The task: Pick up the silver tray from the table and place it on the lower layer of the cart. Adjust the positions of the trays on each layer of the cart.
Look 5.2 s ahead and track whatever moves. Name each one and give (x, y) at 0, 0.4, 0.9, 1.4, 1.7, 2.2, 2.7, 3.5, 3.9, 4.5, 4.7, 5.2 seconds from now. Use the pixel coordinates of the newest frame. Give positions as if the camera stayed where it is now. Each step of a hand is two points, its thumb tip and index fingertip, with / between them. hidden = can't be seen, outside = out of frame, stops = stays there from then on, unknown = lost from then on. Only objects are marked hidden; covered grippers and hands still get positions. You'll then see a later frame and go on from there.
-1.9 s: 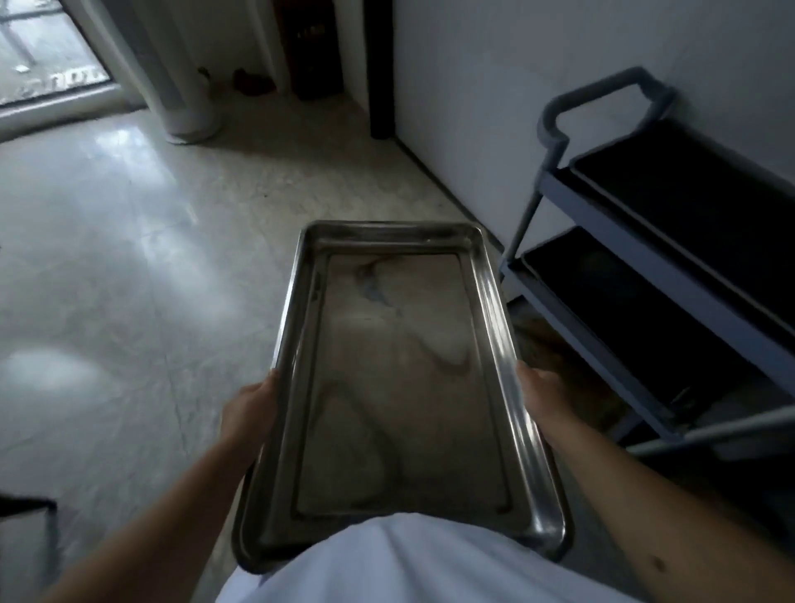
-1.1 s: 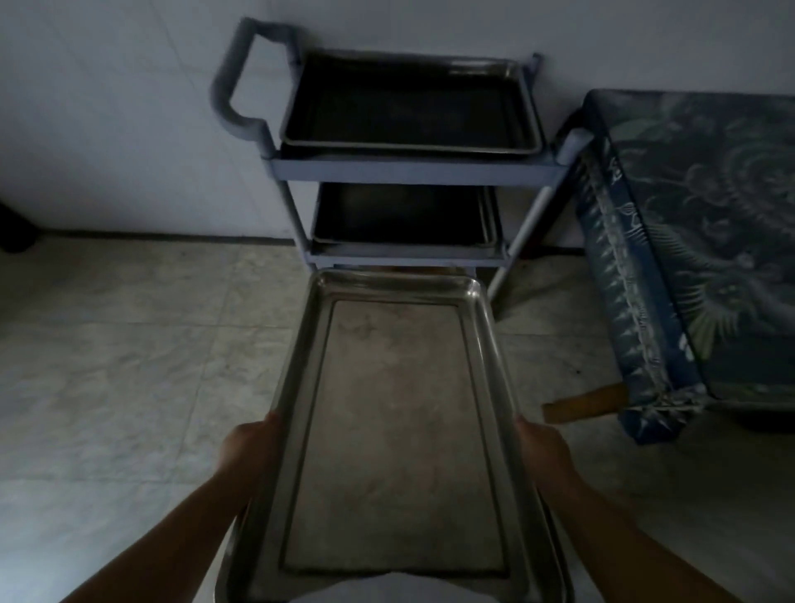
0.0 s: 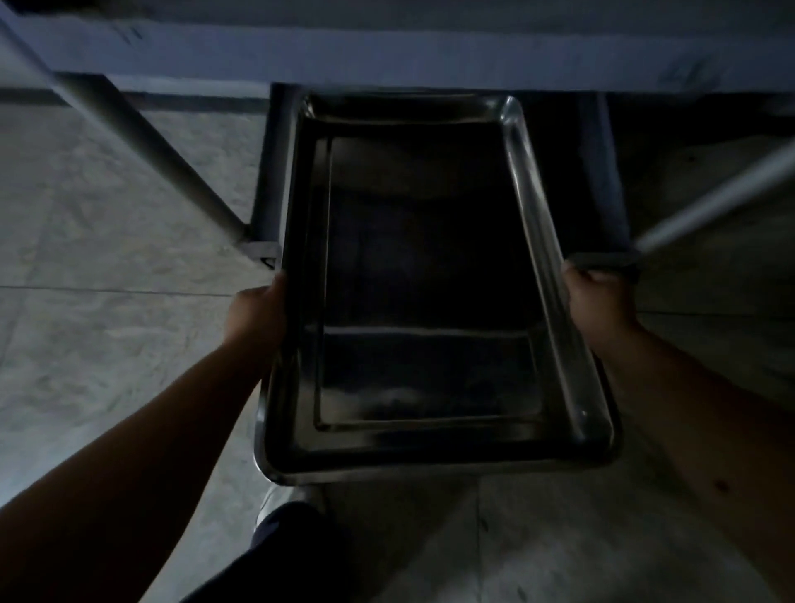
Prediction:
shiny silver tray: (425, 274) (400, 238) (391, 226) (397, 232) (407, 232) (398, 214) (415, 183) (441, 168) (463, 175) stops
left hand: (285, 268)/(295, 312) (277, 240)/(289, 275) (274, 218)/(278, 246) (298, 230)/(307, 246) (316, 259)/(338, 277) (361, 279)/(384, 295) (396, 238)/(402, 246) (459, 234)/(457, 253) (480, 293)/(441, 234) unknown
right hand: (561, 263)/(559, 293) (532, 225)/(535, 259) (523, 232)/(544, 239) (515, 334)/(492, 342) (558, 315)/(537, 319) (526, 308)/(511, 321) (581, 272)/(574, 273) (574, 240)/(571, 254) (487, 310)/(534, 246) unknown

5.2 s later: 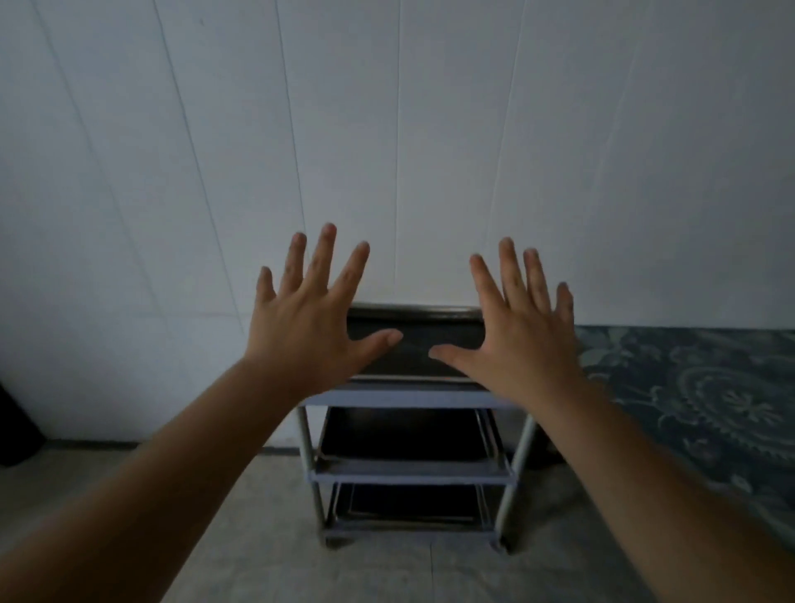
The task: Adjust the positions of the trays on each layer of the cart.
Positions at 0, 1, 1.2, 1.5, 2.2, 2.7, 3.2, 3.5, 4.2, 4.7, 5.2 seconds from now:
left hand: (398, 330)/(359, 237) (378, 279)/(323, 145) (396, 281)/(347, 164) (427, 303)/(386, 225) (393, 385)/(389, 346) (371, 409)/(378, 396) (390, 424)/(380, 382) (411, 468)/(390, 417) (393, 486)/(381, 446) (387, 482)/(388, 453) (381, 476)/(383, 468)
right hand: (430, 348)/(478, 254) (427, 290)/(494, 148) (437, 292)/(495, 165) (447, 318)/(481, 225) (409, 397)/(415, 358) (423, 396)/(424, 390) (417, 423)/(421, 383) (435, 487)/(440, 429) (413, 474)/(428, 435) (416, 484)/(421, 457) (420, 480)/(425, 473)

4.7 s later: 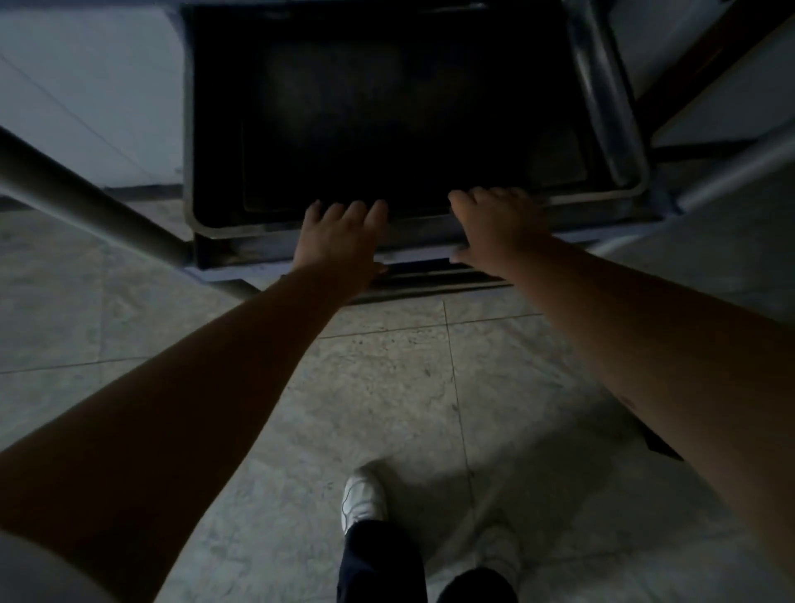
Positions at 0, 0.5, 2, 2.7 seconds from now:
shiny silver tray: (416, 270) (416, 270) (408, 240) (405, 248)
dark metal tray: (410, 112) (408, 153) hidden hidden
left hand: (385, 268)/(378, 201) (368, 256)/(372, 240) (361, 314)/(367, 284) (371, 320)/(358, 298)
right hand: (451, 261)/(458, 202) (459, 253)/(472, 238) (440, 303)/(434, 281) (437, 314)/(431, 287)

